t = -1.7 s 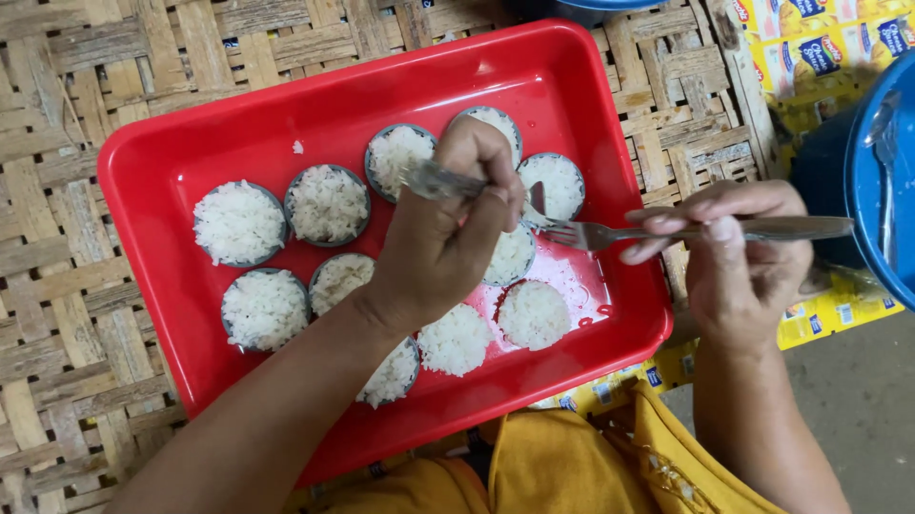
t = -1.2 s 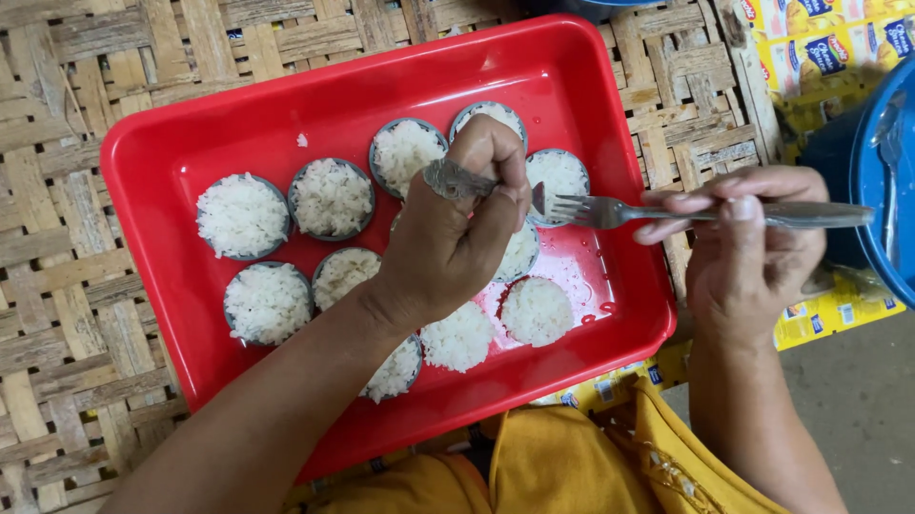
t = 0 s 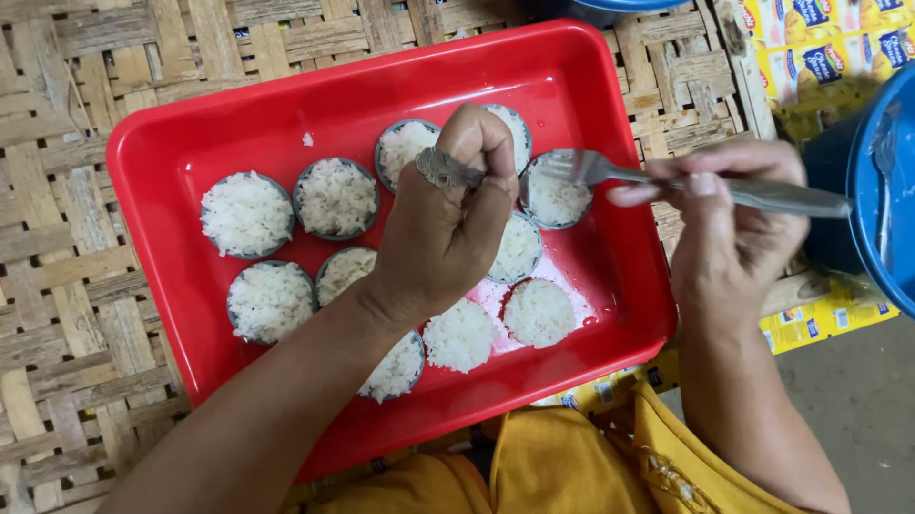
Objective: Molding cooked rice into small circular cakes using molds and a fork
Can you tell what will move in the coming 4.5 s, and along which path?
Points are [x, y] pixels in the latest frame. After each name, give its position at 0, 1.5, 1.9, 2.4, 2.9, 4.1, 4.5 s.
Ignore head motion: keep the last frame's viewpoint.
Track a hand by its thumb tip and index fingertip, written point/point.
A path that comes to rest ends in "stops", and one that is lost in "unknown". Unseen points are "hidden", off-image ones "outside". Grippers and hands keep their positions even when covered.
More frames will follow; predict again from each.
metal fork with ornate handle: [479, 177] [482, 177] [487, 176] [484, 179] [464, 159] [670, 239] [686, 266]
plain metal fork: [693, 184] [684, 197] [687, 197] [721, 193] [733, 215] [675, 189] [695, 196]
left hand: [503, 188]/[509, 181] [505, 190]/[514, 175] [511, 189]/[525, 173] [508, 196]/[519, 180] [491, 178]/[510, 158] [132, 266]/[123, 238] [143, 265]/[139, 243]
right hand: [703, 168]/[713, 160] [694, 193]/[694, 193] [702, 193]/[699, 193] [737, 170]/[738, 162] [738, 198]/[742, 174] [682, 246]/[659, 220] [659, 207]/[642, 175]

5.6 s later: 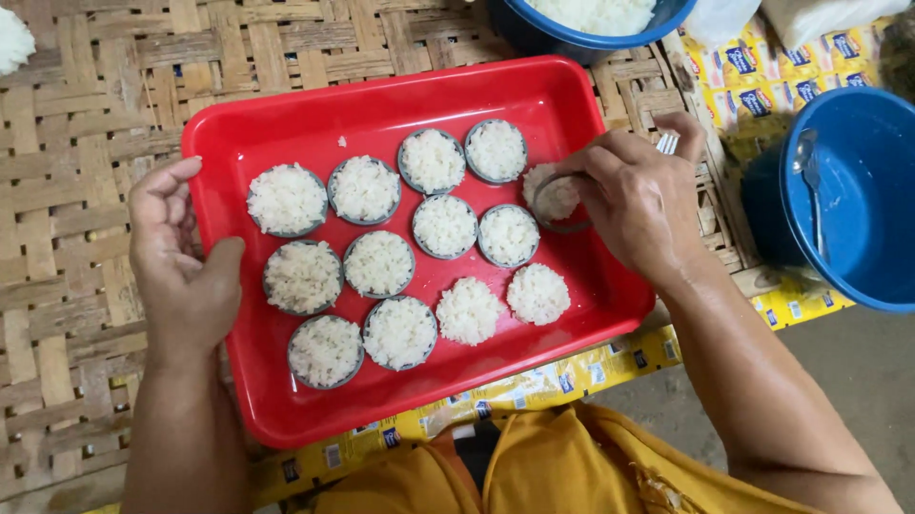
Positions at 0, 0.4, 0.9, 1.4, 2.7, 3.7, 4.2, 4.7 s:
gray ring mold: [563, 201] [637, 113] hidden hidden [631, 123] stops
gray ring mold: [496, 151] [496, 151] [496, 151] [496, 151] [663, 90] [649, 93] stops
gray ring mold: [432, 161] [432, 161] [432, 161] [432, 161] [432, 161] [429, 152] [436, 149] [698, 86]
right hand: [583, 185]/[569, 170] [675, 102]/[674, 83] [620, 101]/[616, 93] [660, 75]/[672, 61] [690, 94]/[709, 69] [427, 174]/[439, 114] [450, 119]/[452, 113] [725, 99]/[732, 85]

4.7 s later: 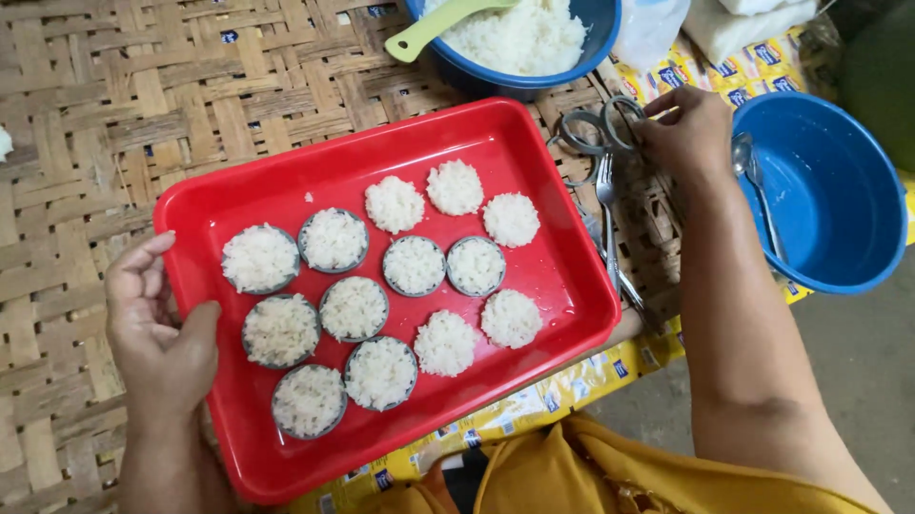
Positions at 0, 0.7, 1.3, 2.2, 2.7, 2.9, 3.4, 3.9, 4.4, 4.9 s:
gray ring mold: [623, 123] [583, 117] stops
gray ring mold: [333, 240] [333, 240] [333, 240] [333, 240] [333, 240] [333, 240] [333, 240] [326, 243] [316, 250] [438, 210]
left hand: [203, 310]/[166, 240] [194, 314]/[153, 235] [189, 312]/[153, 233] [185, 311]/[146, 243] [183, 313]/[142, 246] [183, 313]/[144, 245] [189, 310]/[147, 245] [186, 310]/[147, 243] [184, 313]/[145, 243] [192, 320]/[157, 248]
right hand: [647, 132]/[651, 120] [363, 210]/[343, 205] [317, 245]/[319, 217] [331, 189]/[331, 190] [346, 196]/[331, 205] [356, 217]/[338, 213] [331, 240]/[321, 237] [321, 276]/[299, 208] [318, 227]/[301, 220] [454, 180]/[438, 164]

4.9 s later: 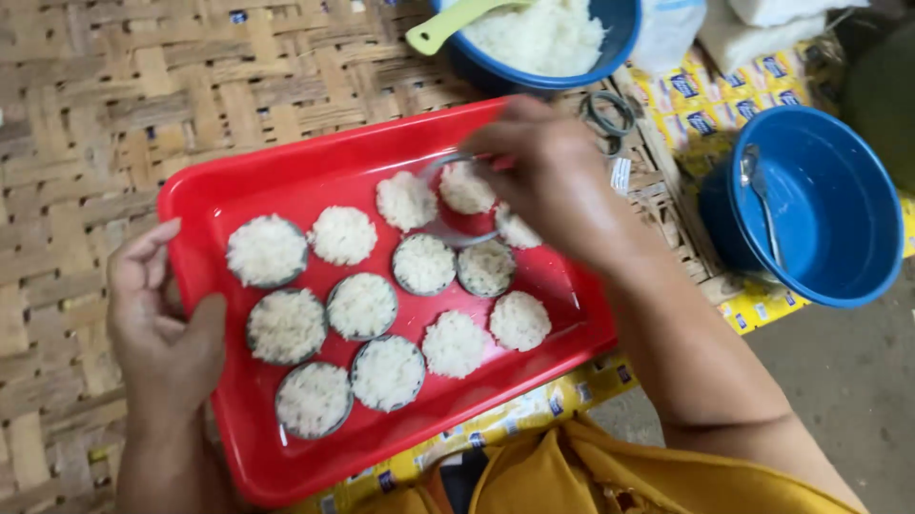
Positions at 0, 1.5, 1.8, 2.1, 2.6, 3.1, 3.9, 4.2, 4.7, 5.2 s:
gray ring mold: [465, 200] [585, 92] stops
gray ring mold: [425, 264] [425, 264] [425, 264] [425, 264] [425, 264] [425, 264] [422, 257] [418, 263] [522, 192] [582, 131]
right hand: [482, 170]/[467, 153] [438, 290]/[395, 233] [437, 288]/[407, 242] [437, 283]/[419, 225] [453, 249]/[452, 244] [439, 233]/[391, 230] [415, 291]/[427, 224] [425, 297]/[415, 226] [533, 173]/[529, 156] [632, 106]/[626, 92]

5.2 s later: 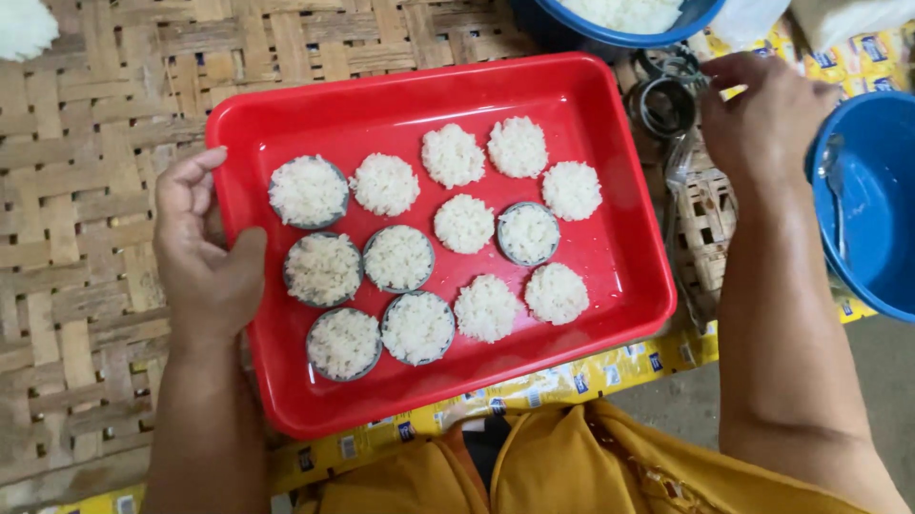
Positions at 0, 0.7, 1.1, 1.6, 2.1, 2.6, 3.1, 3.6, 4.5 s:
gray ring mold: [528, 233] [528, 233] [528, 233] [528, 233] [519, 237] [548, 238] [657, 116] [651, 108] [651, 108]
right hand: [713, 92]/[708, 76] [516, 257]/[503, 236] [556, 233]/[553, 228] [535, 231]/[539, 206] [518, 269]/[515, 205] [549, 216]/[555, 206] [670, 114]/[671, 92] [450, 252]/[398, 234] [389, 243]/[378, 243]

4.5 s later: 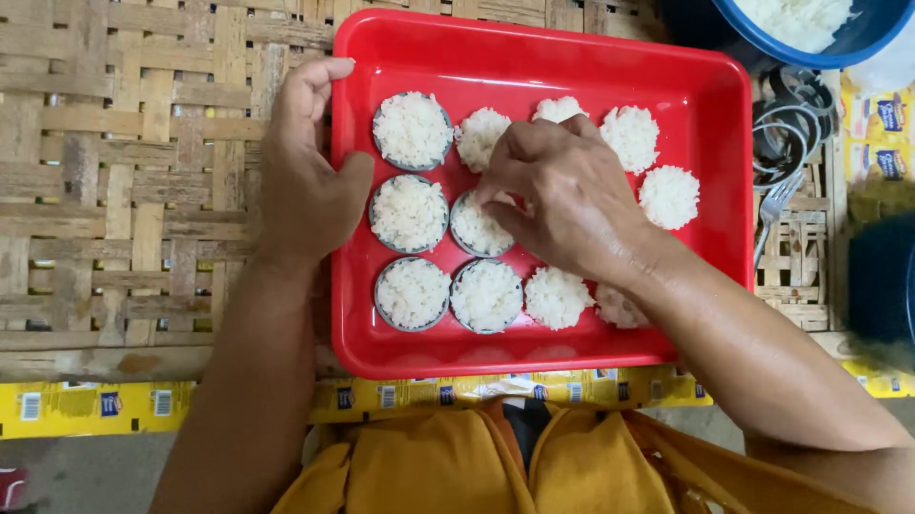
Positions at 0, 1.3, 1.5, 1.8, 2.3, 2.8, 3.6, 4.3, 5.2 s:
gray ring mold: [483, 223] [492, 227] [543, 232] [805, 151] [784, 151] stops
left hand: [353, 161]/[350, 69] [352, 161]/[353, 72] [357, 160]/[360, 68] [361, 160]/[362, 69] [364, 153]/[367, 61] [359, 153]/[356, 64] [363, 147]/[344, 63] stops
right hand: [500, 207]/[490, 203] [535, 226]/[498, 184] [564, 204]/[546, 188] [847, 152]/[863, 116] [856, 151]/[869, 114] [469, 106]/[443, 91] [400, 134]/[406, 89] [457, 149]/[405, 114] [462, 106]/[443, 97]

